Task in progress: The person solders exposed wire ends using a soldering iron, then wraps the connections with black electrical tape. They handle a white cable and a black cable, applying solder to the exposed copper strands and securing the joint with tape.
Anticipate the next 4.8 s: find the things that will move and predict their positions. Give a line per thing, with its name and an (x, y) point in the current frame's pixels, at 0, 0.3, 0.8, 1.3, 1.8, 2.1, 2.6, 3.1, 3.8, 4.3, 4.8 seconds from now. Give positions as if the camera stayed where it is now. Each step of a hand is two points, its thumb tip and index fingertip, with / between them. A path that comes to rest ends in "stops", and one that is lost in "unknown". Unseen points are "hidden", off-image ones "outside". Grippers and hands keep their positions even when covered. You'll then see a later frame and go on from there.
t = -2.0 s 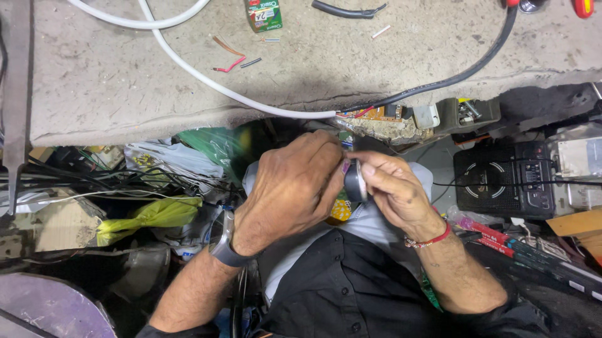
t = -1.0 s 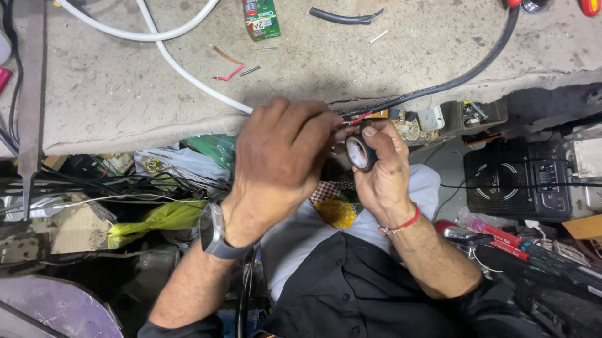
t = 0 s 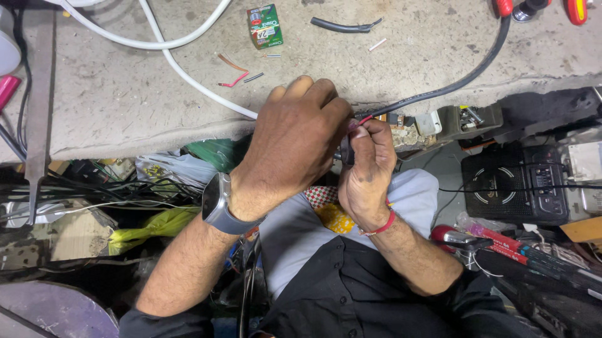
black electrical tape roll: (347, 150) (345, 151) (334, 147) (337, 159) (338, 151) (338, 148) (344, 156) (341, 157) (344, 157) (342, 157) (354, 162)
left hand: (339, 132)/(340, 121) (343, 128)/(337, 120) (329, 122)/(331, 107) (331, 147)/(337, 134) (331, 138)/(336, 122) (338, 123)/(336, 115) (329, 158)/(332, 144) (342, 137)/(337, 124) (333, 144)/(341, 131) (336, 141)/(341, 131) (344, 141)/(339, 133)
right hand: (358, 132)/(358, 129) (358, 131)/(355, 126) (345, 137)/(352, 121) (350, 149)/(351, 134) (352, 139)/(350, 132) (352, 136)/(351, 131) (353, 139)/(353, 131) (350, 148)/(350, 135) (351, 149)/(351, 138) (351, 146)/(353, 134) (359, 147)/(356, 138)

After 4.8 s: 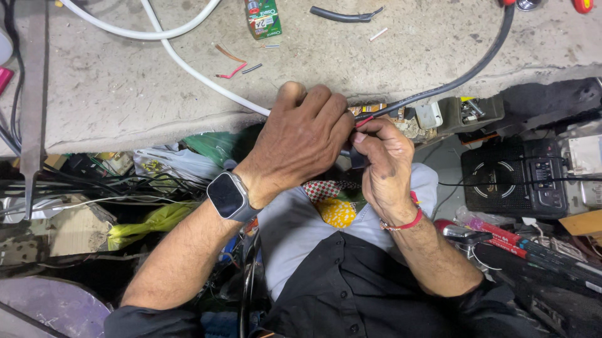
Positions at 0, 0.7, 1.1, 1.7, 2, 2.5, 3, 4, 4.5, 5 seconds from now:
black electrical tape roll: (354, 156) (356, 166) (366, 159) (377, 196) (402, 200) (414, 62) (427, 39) outside outside outside
black cable: (472, 72) (470, 73) (471, 74) (475, 71) (476, 73) (503, 30) (513, 31) (492, 67) (438, 87) (438, 87)
strip of black tape: hidden hidden hidden hidden hidden hidden hidden hidden (356, 72) (385, 84)
left hand: (345, 134)/(339, 125) (331, 145)/(341, 128) (340, 150)/(344, 134) (340, 140)/(342, 134) (345, 139)/(347, 127) (361, 134)/(349, 119) (387, 124)/(369, 73) (398, 134)/(388, 125) (385, 76)/(380, 61) (390, 76)/(392, 62)
right hand: (359, 140)/(356, 132) (373, 155)/(356, 138) (368, 186)/(365, 155) (355, 233)/(370, 206) (371, 225)/(386, 214) (394, 108)/(410, 86) (417, 84)/(419, 68) unknown

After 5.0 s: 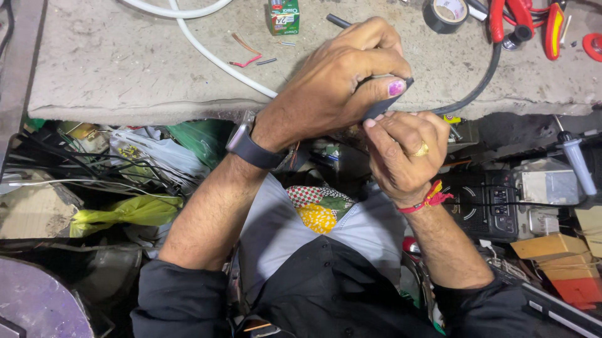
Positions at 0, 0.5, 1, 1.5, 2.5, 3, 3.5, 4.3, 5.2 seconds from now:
white cable: (214, 60) (216, 57) (216, 56) (216, 55) (219, 57) (214, 53) (213, 54) (255, 87) (258, 89)
black cable: (473, 95) (481, 94) (479, 94) (473, 113) (480, 91) (479, 92) (477, 95) (480, 104) (477, 102)
strip of black tape: (388, 98) (369, 111) (374, 117) (376, 146) (376, 121) (365, 119) (374, 118) (386, 126) (386, 153)
left hand: (395, 90)/(397, 78) (362, 50)/outside (331, 117)/(362, 68) (384, 130)/(404, 125) (387, 105)/(398, 77) (384, 98)/(396, 73) (378, 97)/(395, 69) (364, 147)/(370, 131) (374, 149)/(379, 141)
right hand: (369, 128)/(367, 122) (388, 122)/(376, 111) (390, 123)/(386, 117) (389, 158)/(382, 152) (364, 160)/(377, 141) (365, 142)/(383, 123) (368, 132)/(368, 117) (372, 146)/(379, 137) (385, 160)/(392, 151)

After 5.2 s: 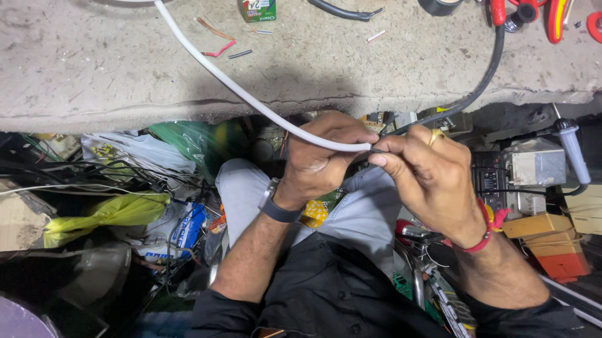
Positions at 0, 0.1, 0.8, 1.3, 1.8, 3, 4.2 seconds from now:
white cable: (230, 84) (231, 81) (248, 88) (244, 89) (231, 89) (226, 85) (221, 82)
black cable: (475, 94) (474, 95) (486, 92) (481, 97) (451, 114) (458, 112) (494, 60)
strip of black tape: (376, 148) (380, 137) (381, 157) (368, 165) (359, 172) (377, 161) (367, 147)
left hand: (363, 143)/(369, 136) (362, 136)/(370, 128) (379, 170)/(372, 151) (372, 185)/(364, 182) (362, 200)/(352, 193) (354, 165)/(360, 151) (352, 154)/(353, 148)
right hand: (375, 157)/(383, 147) (373, 159)/(380, 156) (385, 124)/(392, 165) (381, 139)/(381, 143) (340, 178)/(363, 177) (379, 168)/(405, 170) (432, 124)/(481, 90)

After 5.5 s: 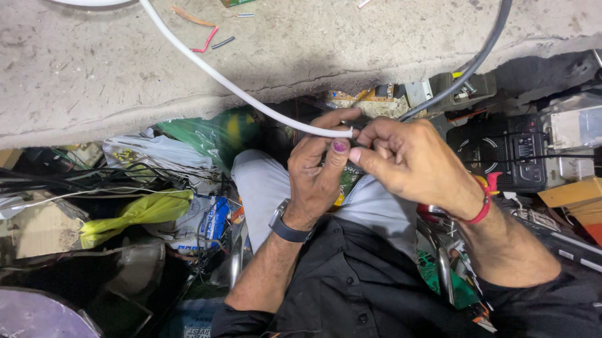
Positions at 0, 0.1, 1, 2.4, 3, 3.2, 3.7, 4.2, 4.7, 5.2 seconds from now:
white cable: (221, 80) (220, 75) (229, 79) (220, 88) (212, 86) (216, 88) (220, 89) (234, 91) (237, 95) (229, 95)
black cable: (475, 66) (483, 63) (488, 64) (469, 82) (461, 81) (462, 81) (461, 77) (468, 75) (465, 79) (464, 79)
strip of black tape: (357, 138) (362, 129) (377, 150) (382, 147) (355, 138) (356, 142) (343, 143) (357, 152) (359, 157) (355, 152)
left hand: (345, 140)/(353, 127) (352, 147)/(358, 127) (380, 170)/(366, 159) (356, 147)/(361, 143) (350, 144)/(352, 144) (350, 145)/(351, 144) (333, 146)/(335, 137) (359, 176)/(347, 154) (362, 186)/(337, 152) (353, 170)/(351, 169)
right hand: (359, 156)/(365, 151) (365, 142)/(369, 139) (388, 115)/(373, 138) (374, 138)/(382, 134) (387, 163)/(412, 163) (362, 157)/(371, 147) (354, 153)/(355, 143) (365, 151)/(364, 154) (368, 149)/(364, 154) (377, 146)/(376, 126)

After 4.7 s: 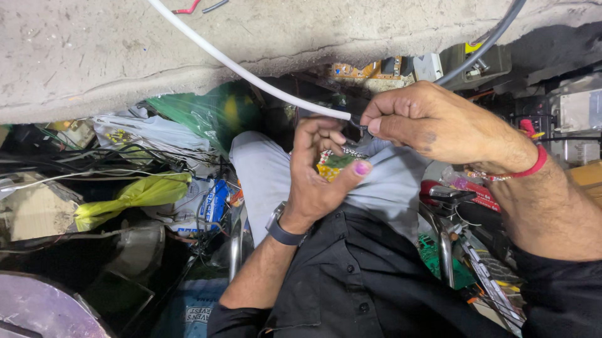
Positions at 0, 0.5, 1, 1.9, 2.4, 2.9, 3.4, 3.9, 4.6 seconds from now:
white cable: (233, 68) (224, 69) (220, 70) (218, 73) (213, 66) (209, 73) (213, 69) (237, 71) (234, 77)
strip of black tape: (364, 136) (359, 131) (362, 139) (362, 127) (350, 123) (349, 122) (346, 127) (357, 146) (349, 137)
left hand: (367, 167)/(340, 131) (356, 151)/(354, 150) (357, 156)/(349, 145) (350, 140)/(354, 134) (353, 134)/(347, 128) (343, 130)/(345, 129) (335, 126)/(346, 118) (340, 155)/(345, 129) (352, 155)/(351, 150)
right hand: (373, 128)/(368, 134) (384, 124)/(384, 103) (372, 146)/(368, 135) (365, 124)/(365, 116) (374, 104)/(378, 80) (353, 135)/(356, 128) (353, 138)/(355, 125) (362, 135)/(351, 150) (366, 141)/(356, 119)

